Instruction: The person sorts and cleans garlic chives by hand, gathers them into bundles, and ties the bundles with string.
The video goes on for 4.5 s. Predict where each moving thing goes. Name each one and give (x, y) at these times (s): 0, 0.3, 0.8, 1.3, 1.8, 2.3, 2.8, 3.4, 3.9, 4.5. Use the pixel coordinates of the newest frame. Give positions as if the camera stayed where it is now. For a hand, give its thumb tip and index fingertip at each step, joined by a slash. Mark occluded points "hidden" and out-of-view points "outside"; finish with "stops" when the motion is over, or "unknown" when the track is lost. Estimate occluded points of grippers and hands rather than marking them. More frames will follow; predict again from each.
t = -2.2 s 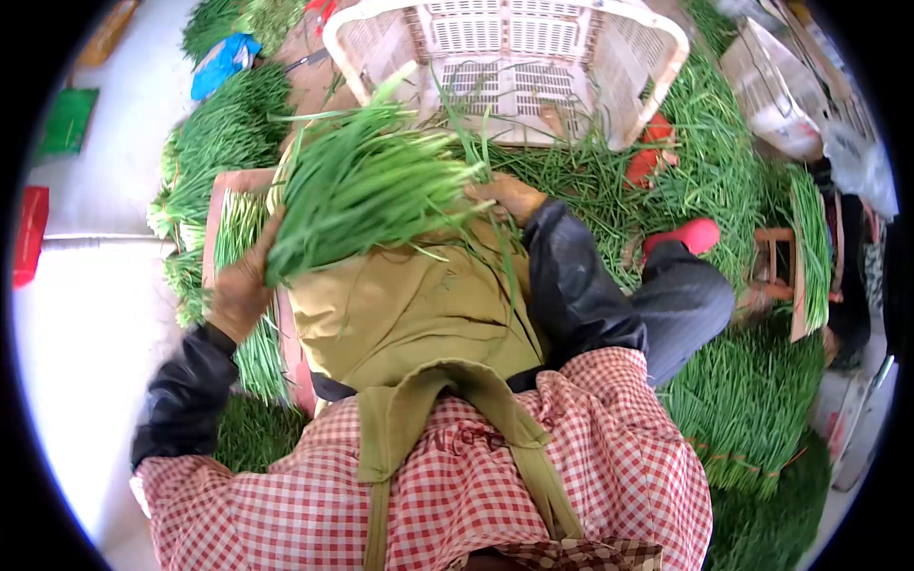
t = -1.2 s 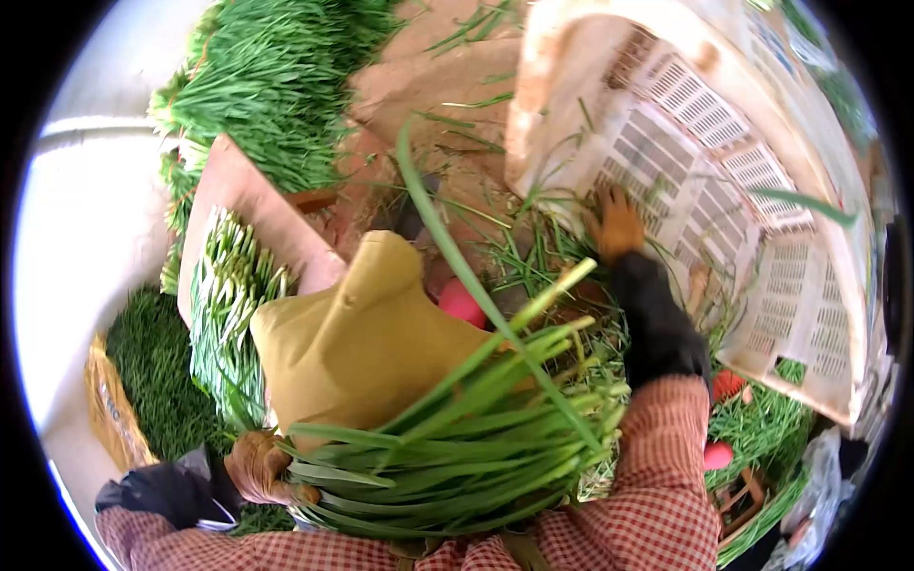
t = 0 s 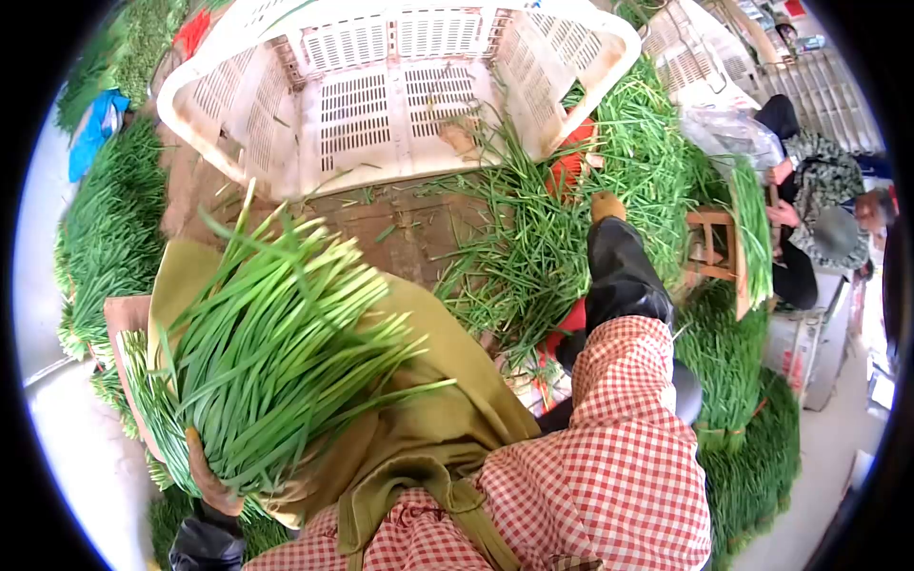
bunch of garlic chives: (283, 350) (270, 362) (267, 367) (268, 355) (295, 336) (248, 359) (303, 323) (276, 321) (268, 316) (279, 375)
red hand brush: (571, 157) (571, 157) (577, 142) (606, 156) (417, 288) (606, 192) (721, 234) (563, 337) (610, 331) hidden
left hand: (255, 477)/(186, 430) (265, 489)/(192, 457) (265, 488)/(193, 458) (252, 482)/(189, 455) (255, 461)/(184, 425) (246, 468)/(178, 434) (251, 437)/(191, 382) (228, 436)/(179, 395) (225, 450)/(180, 410) (248, 454)/(195, 437)
right hand: (590, 197)/(591, 196) (574, 169)/(573, 178) (558, 156)/(551, 161) (590, 178)/(595, 181) (451, 319)/(458, 299) (619, 207)/(628, 203) (730, 255)/(744, 255) (597, 335)/(601, 324) (643, 337)/(647, 324) (696, 313)/(704, 292)

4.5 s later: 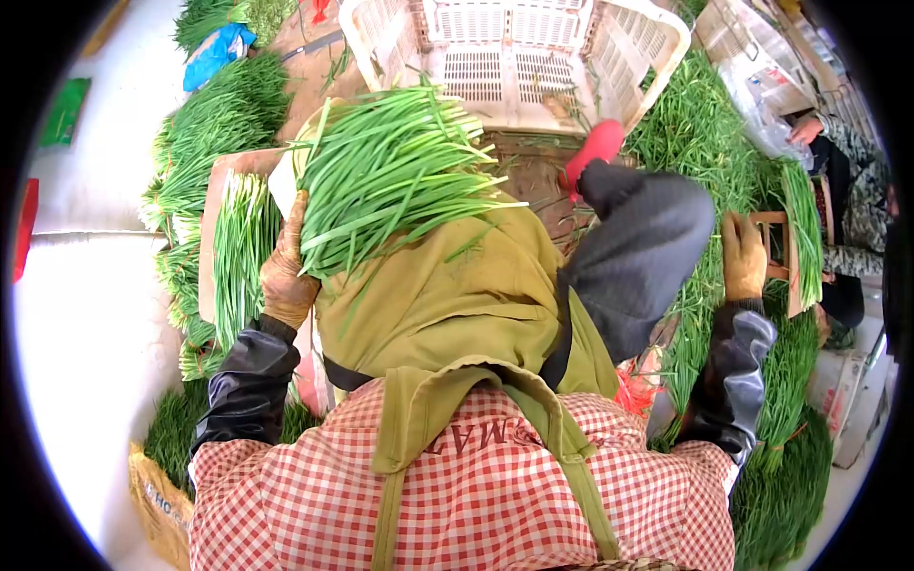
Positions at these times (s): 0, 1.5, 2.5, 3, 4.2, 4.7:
bunch of garlic chives: (388, 178) (410, 208) (377, 179) (380, 174) (389, 165) (382, 175)
left hand: (327, 251)/(303, 197) (296, 290)/(288, 308) (280, 247)/(282, 253) (303, 265)/(308, 261) (303, 255)/(307, 271) (303, 259)/(308, 275)
right hand: (720, 228)/(729, 217) (571, 105)/(569, 117) (569, 130)/(547, 119) (511, 136)/(521, 130) (506, 62)/(521, 51) (507, 86)/(516, 86)

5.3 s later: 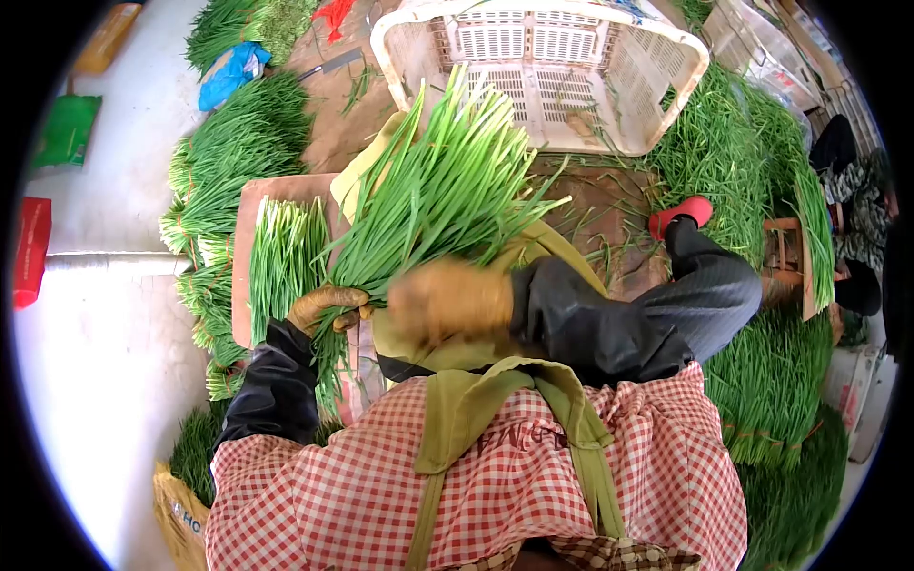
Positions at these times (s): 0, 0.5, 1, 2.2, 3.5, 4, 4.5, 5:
bunch of garlic chives: (436, 193) (419, 212) (430, 197) (415, 223) (409, 188) (411, 180) stops
left hand: (359, 294)/(367, 309) (366, 293)/(374, 308) (367, 301)/(380, 308) (396, 310)/(389, 283) (338, 294)/(352, 300) (335, 274)/(348, 291) (343, 275)/(366, 292) (346, 286)/(358, 307)
right hand: (408, 315)/(421, 310) (452, 149)/(460, 145) (390, 338)/(401, 330) (424, 181)/(425, 187) (557, 113)/(520, 126) (510, 182)/(515, 203) (536, 112)/(536, 89) (604, 123)/(612, 105)

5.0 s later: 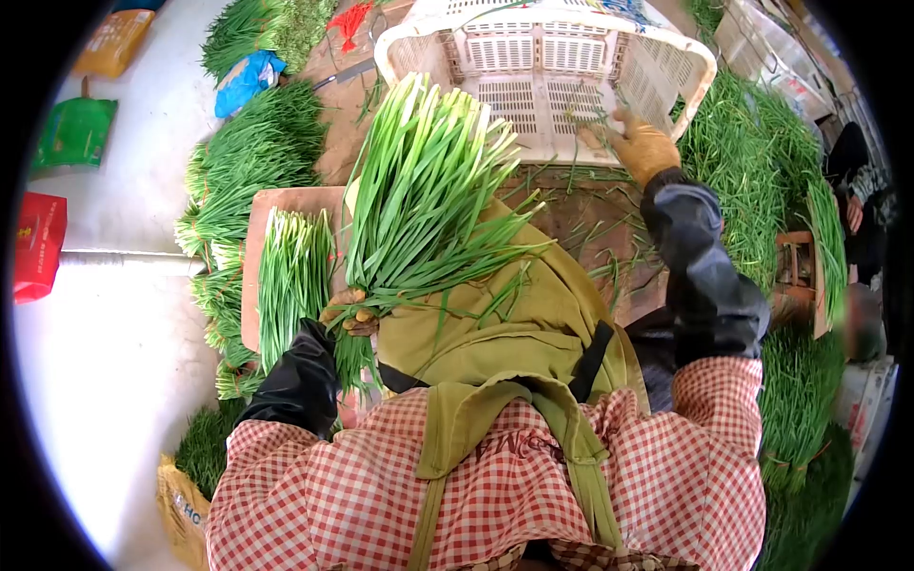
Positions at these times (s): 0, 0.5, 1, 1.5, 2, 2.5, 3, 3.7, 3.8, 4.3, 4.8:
bunch of garlic chives: (426, 197) (427, 194) (426, 203) (401, 205) (401, 207) (404, 202) (415, 207) (548, 53) (566, 40) (493, 251) (512, 258)
left hand: (354, 294)/(365, 315) (357, 291)/(363, 314) (363, 290)/(365, 316) (349, 306)/(368, 309) (330, 328)/(353, 311) (338, 305)/(353, 310) (348, 291)/(358, 307) (478, 27)/(488, 18) (466, 42)/(493, 17) (383, 344)/(411, 281) (454, 205)/(463, 177)
right hand: (609, 137)/(617, 119) (513, 132)/(504, 141) (468, 124)/(471, 99) (588, 141)/(597, 163) (562, 230)/(568, 231) (502, 167)/(502, 166) (485, 169)/(476, 168) (553, 213)/(547, 219) (535, 175)/(506, 187) (543, 140)/(486, 129) (592, 126)/(554, 128)

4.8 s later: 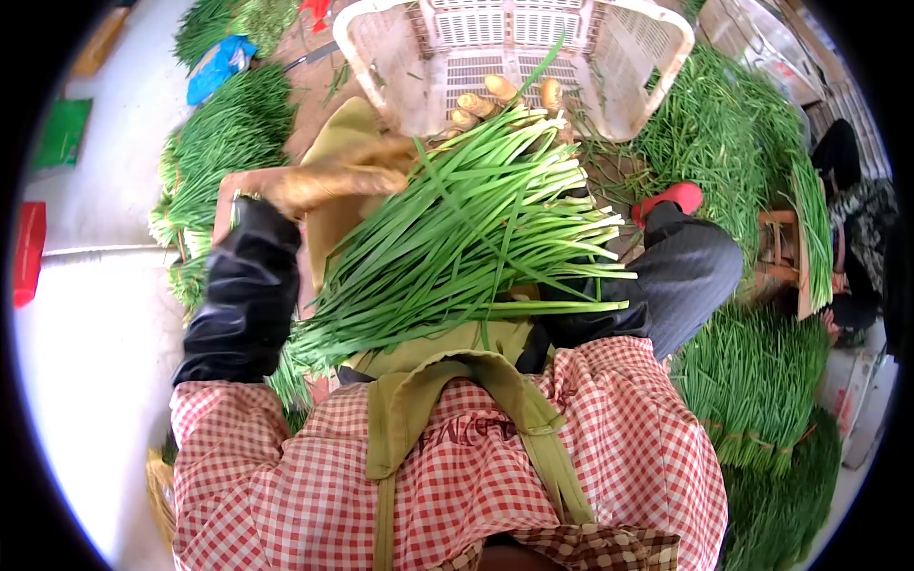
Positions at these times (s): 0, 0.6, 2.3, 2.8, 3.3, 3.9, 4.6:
bunch of garlic chives: (464, 240) (483, 264) (434, 214) (425, 243) (434, 216) (441, 219) (447, 226)
left hand: (393, 188)/(408, 157) (443, 259)/(469, 241) (394, 205)/(408, 195) (395, 210)/(414, 192) (380, 197)/(395, 187) (363, 184)/(395, 181) (373, 190)/(408, 186)
right hand: (550, 97)/(508, 100) (680, 86)/(667, 82) (652, 111)/(660, 115) (353, 194)/(360, 197) (526, 88)/(529, 90) (538, 135)/(531, 125) (549, 119)/(542, 128)

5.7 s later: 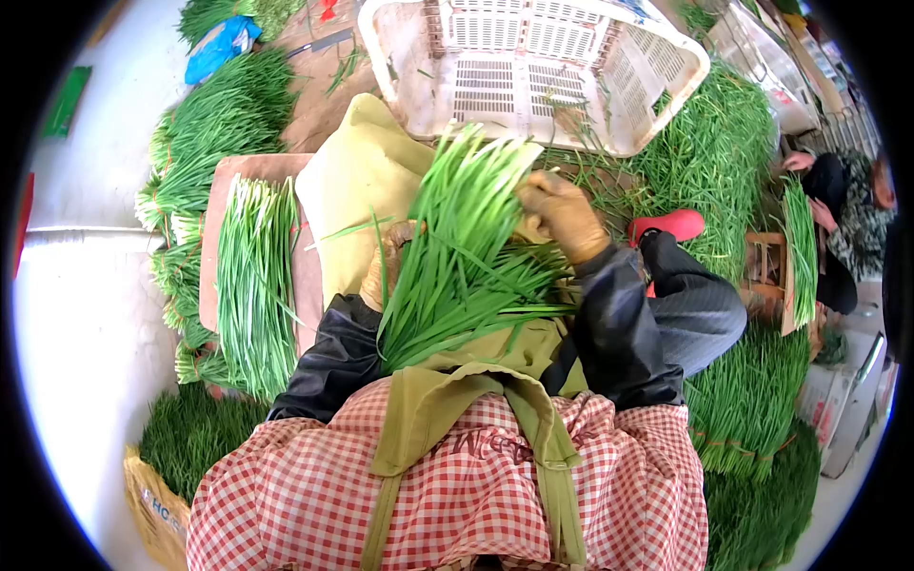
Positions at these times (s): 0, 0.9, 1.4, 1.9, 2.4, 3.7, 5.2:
bunch of garlic chives: (460, 250) (459, 280) (502, 255) (486, 240) (488, 253) (511, 274) hidden
left hand: (408, 224)/(429, 234) (439, 250)/(451, 246) (425, 252)/(449, 251) (429, 236)/(443, 246) (432, 240)/(445, 246) (398, 209)/(422, 193) unknown
right hand: (523, 199)/(524, 189) (411, 172)/(413, 182) (608, 243)/(600, 238) (512, 270)/(510, 271) (547, 186)/(541, 183) (599, 171)/(543, 157) (708, 259)/(662, 241)

